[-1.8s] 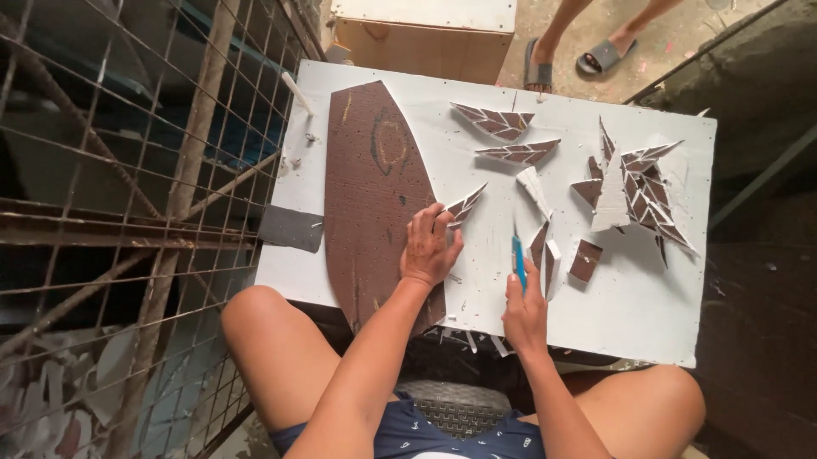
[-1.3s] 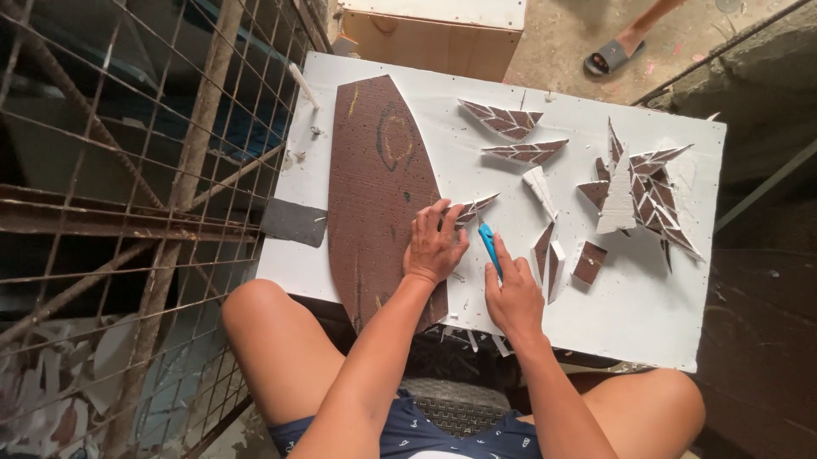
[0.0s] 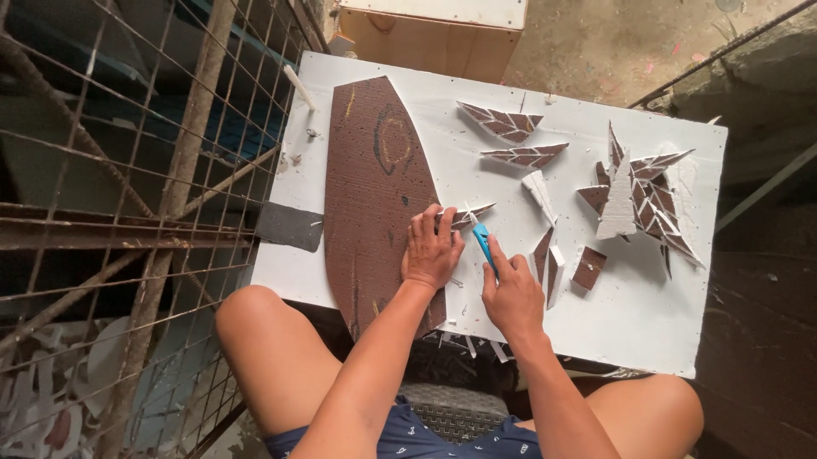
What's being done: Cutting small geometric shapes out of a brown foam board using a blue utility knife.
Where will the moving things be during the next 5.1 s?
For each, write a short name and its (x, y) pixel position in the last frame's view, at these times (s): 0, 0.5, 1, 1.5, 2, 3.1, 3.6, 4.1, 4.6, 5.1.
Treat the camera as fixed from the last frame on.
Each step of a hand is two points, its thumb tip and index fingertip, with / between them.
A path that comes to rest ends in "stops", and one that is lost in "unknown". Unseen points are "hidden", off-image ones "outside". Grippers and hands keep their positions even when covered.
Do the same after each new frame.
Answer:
blue utility knife: (484, 242) (484, 242) (482, 245) (478, 247) (482, 245) (485, 246) (486, 242) (493, 242) (495, 236) (535, 248)
right hand: (488, 266)/(490, 241) (487, 269)/(489, 241) (486, 273)/(488, 245) (485, 275)/(484, 247) (490, 272)/(489, 248) (495, 271)/(492, 248) (496, 266)/(493, 244) (506, 267)/(501, 245) (508, 261)/(503, 239) (521, 266)/(534, 244)

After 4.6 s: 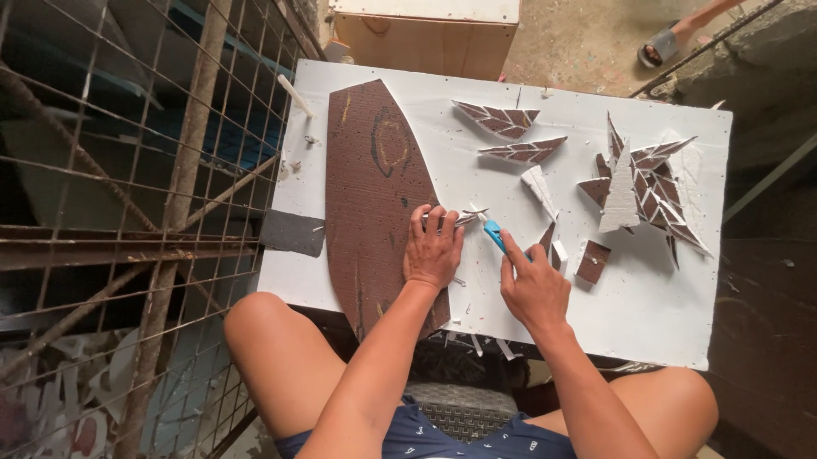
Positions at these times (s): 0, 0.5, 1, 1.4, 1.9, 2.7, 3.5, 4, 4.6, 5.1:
blue utility knife: (495, 235) (536, 244) (502, 203) (521, 271) (512, 262) (504, 263) (502, 260) (500, 260) (529, 279) (493, 211)
small brown leaf-shaped foam piece with white grooves: (460, 219) (458, 220) (457, 220) (457, 210) (467, 200) stops
left hand: (461, 230)/(455, 219) (463, 231)/(455, 217) (463, 229)/(458, 214) (461, 231)/(475, 210) (470, 240)/(482, 221) stops
right hand: (509, 259)/(504, 237) (523, 263)/(535, 240) (510, 225)/(511, 212) (514, 294)/(518, 285) (509, 280)/(514, 253) (505, 284)/(506, 256) (505, 282)/(504, 254) (503, 283)/(503, 253) (515, 301)/(520, 294) (493, 233)/(496, 226)

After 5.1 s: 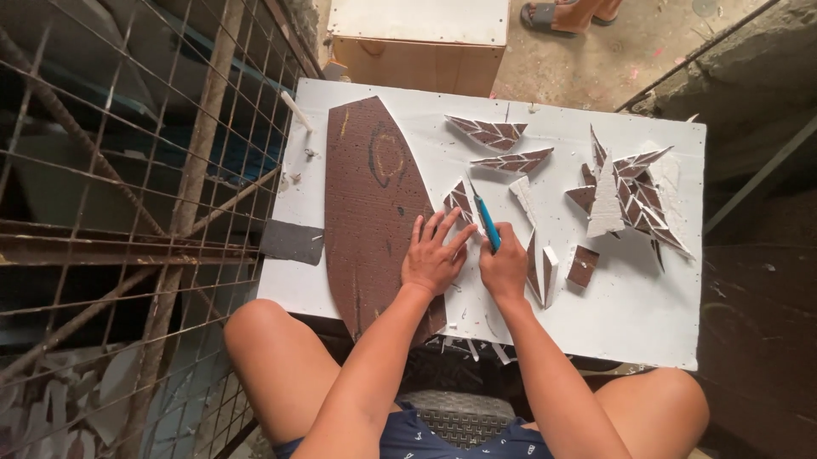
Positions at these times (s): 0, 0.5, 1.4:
blue utility knife: (486, 219) (516, 274) (509, 211)
small brown leaf-shaped foam piece with white grooves: (460, 204) (460, 204) (468, 226)
left hand: (465, 247)/(479, 225) (463, 246)/(472, 220) (463, 242)/(450, 205)
right hand: (486, 241)/(489, 233) (492, 302)/(506, 300) (498, 236)/(503, 226)

